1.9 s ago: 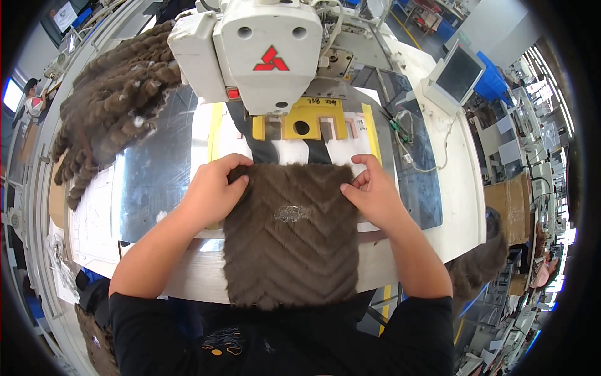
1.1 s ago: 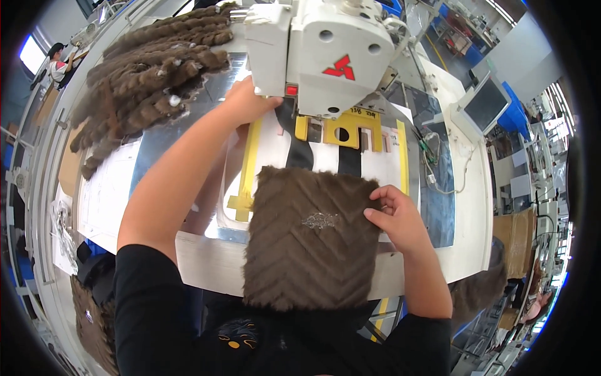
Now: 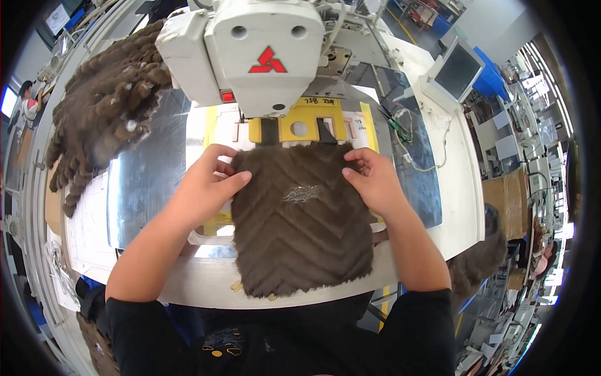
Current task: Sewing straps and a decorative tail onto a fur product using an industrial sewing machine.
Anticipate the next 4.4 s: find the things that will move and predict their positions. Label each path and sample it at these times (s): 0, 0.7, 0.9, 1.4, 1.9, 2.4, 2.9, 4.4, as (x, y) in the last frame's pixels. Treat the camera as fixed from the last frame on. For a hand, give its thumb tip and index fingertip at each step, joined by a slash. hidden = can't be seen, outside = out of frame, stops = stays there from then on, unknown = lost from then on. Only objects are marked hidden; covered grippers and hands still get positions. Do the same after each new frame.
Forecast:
brown chevron fur panel with black straps: (301, 218) (301, 224) (302, 224) (297, 239) (296, 243) (287, 229) (287, 230) (300, 195)
left hand: (244, 175)/(233, 157) (252, 172)/(253, 162) (250, 173)/(251, 162) (244, 195)/(249, 191) (250, 196)/(255, 191) (240, 174)/(245, 164) (242, 174)/(247, 164) (240, 147)/(239, 126)
right hand: (345, 173)/(347, 160) (362, 133)/(364, 124) (359, 129)/(358, 113) (340, 186)/(340, 164) (334, 191)/(342, 160) (360, 200)/(365, 181) (359, 202)/(367, 180) (349, 148)/(349, 136)

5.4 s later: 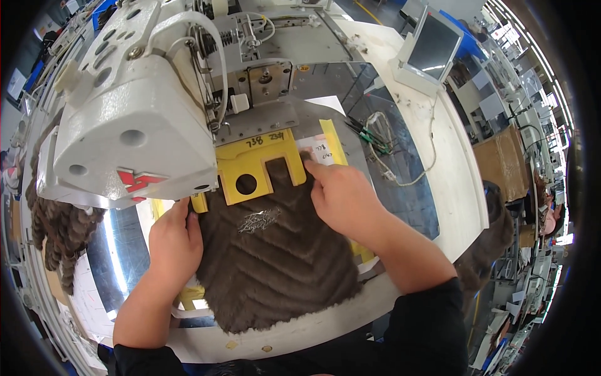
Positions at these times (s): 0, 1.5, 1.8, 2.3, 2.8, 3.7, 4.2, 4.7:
brown chevron fur panel with black straps: (272, 249) (280, 246) (281, 246) (278, 241) (275, 244) (273, 243) (284, 234) (287, 224)
left hand: (190, 216)/(187, 197) (199, 219)/(191, 197) (200, 215)/(197, 203) (195, 209)/(194, 197) (190, 209)/(190, 194) (188, 206)/(188, 192) (203, 205)/(201, 191) (136, 207)/(132, 200)
right hand: (317, 187)/(310, 165) (331, 182)/(316, 158) (331, 183)/(317, 158) (326, 179)/(312, 155) (324, 180)/(312, 156) (321, 179)/(309, 155) (332, 175)/(317, 145) (330, 172)/(318, 144)

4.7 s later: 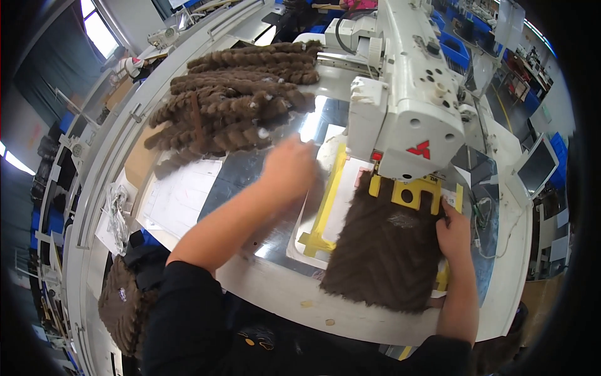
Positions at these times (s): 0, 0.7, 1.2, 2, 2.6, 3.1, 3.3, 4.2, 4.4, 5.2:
brown stuffed fur tail: hidden (260, 142) (345, 188) (348, 199) (353, 196) (354, 198) (384, 194) (425, 217) (428, 230) (424, 231)
left hand: (305, 160)/(304, 154) (265, 153)/(267, 142) (368, 205)/(381, 192) (357, 231)/(370, 217) (362, 213)/(371, 204) (363, 216)/(380, 195) (356, 202)/(372, 182) (363, 215)/(381, 193) (371, 234)/(393, 211) (389, 251)/(397, 226)
right hand: (443, 221)/(445, 198) (433, 219)/(436, 199) (398, 225)/(401, 202) (405, 233)/(403, 228) (396, 228)/(399, 221) (399, 227)/(404, 208) (441, 193)/(436, 195) (453, 235)/(454, 224) (411, 242)/(416, 228) (410, 250)/(409, 224)

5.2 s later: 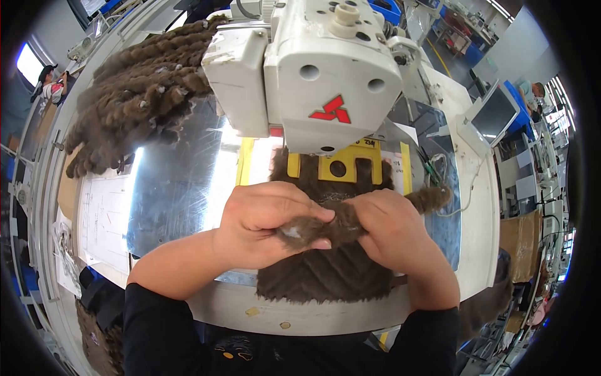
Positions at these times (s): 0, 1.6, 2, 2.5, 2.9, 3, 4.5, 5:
brown stuffed fur tail: (366, 214) (327, 284) (327, 283) (327, 285) (315, 259) (318, 256) (302, 245) (309, 244)
left hand: (322, 249)/(325, 219) (319, 263)/(327, 233) (318, 243)/(329, 221) (325, 242)/(331, 220) (340, 221)/(346, 188) (333, 212)/(350, 195) (295, 186)/(310, 169) (293, 189)/(307, 173)
right hand: (355, 235)/(347, 207) (319, 251)/(315, 234) (322, 240)/(318, 220) (339, 243)/(342, 228) (352, 172)/(358, 180) (351, 164)/(355, 176) (328, 154)/(329, 149) (326, 152)/(329, 150)

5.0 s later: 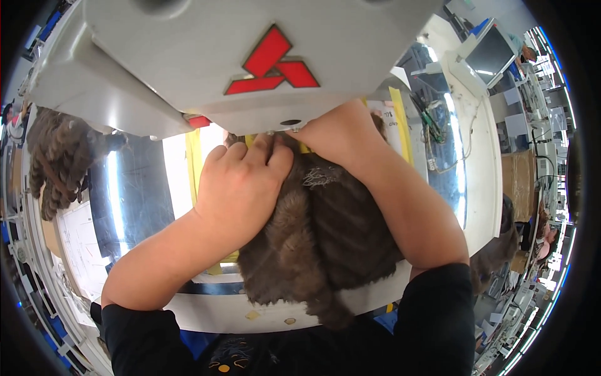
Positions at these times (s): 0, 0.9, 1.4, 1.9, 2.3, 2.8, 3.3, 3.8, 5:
left hand: (260, 171)/(273, 147) (263, 174)/(273, 147) (255, 183)/(273, 151) (256, 178)/(273, 153) (258, 178)/(271, 155) (254, 180)/(272, 152) (256, 178)/(274, 151) (272, 211)/(294, 170) (275, 192)/(288, 160)
right hand: (294, 115)/(297, 111) (313, 155)/(290, 143) (309, 152)/(289, 142) (307, 155)/(288, 145) (306, 154)/(287, 143) (305, 153)/(287, 144) (311, 153)/(293, 147) (316, 155)/(297, 147) (320, 131)/(304, 128)

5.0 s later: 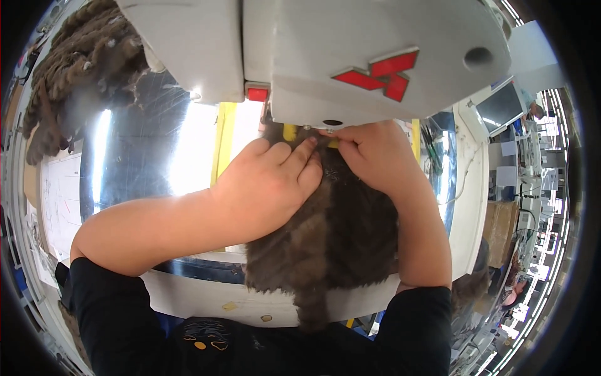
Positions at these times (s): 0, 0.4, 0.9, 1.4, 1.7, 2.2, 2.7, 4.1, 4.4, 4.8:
brown chevron fur panel with black straps: (331, 211) (331, 211) (331, 211) (331, 211) (331, 211) (331, 211) (331, 211) (331, 211) (331, 211) (277, 245)
brown stuffed fur tail: (310, 230) (311, 222) (302, 223) (292, 224) (290, 222) (289, 223) (288, 228) (286, 237) (287, 240) (133, 237)
left hand: (291, 184)/(311, 157) (291, 167)/(313, 139) (280, 165)/(302, 136) (267, 163)/(295, 136) (267, 161)/(286, 142) (271, 157)/(288, 142) (257, 172)/(280, 156) (262, 196)/(293, 169) (281, 267)/(303, 256) (146, 248)/(132, 229)
right hand: (345, 138)/(329, 132) (345, 122)/(334, 116) (340, 115)/(335, 102) (325, 148)/(309, 134) (324, 152)/(308, 138) (325, 153)/(308, 140) (324, 166)/(311, 159) (313, 169)/(309, 166) (311, 160)/(297, 149) (290, 180)/(275, 165)

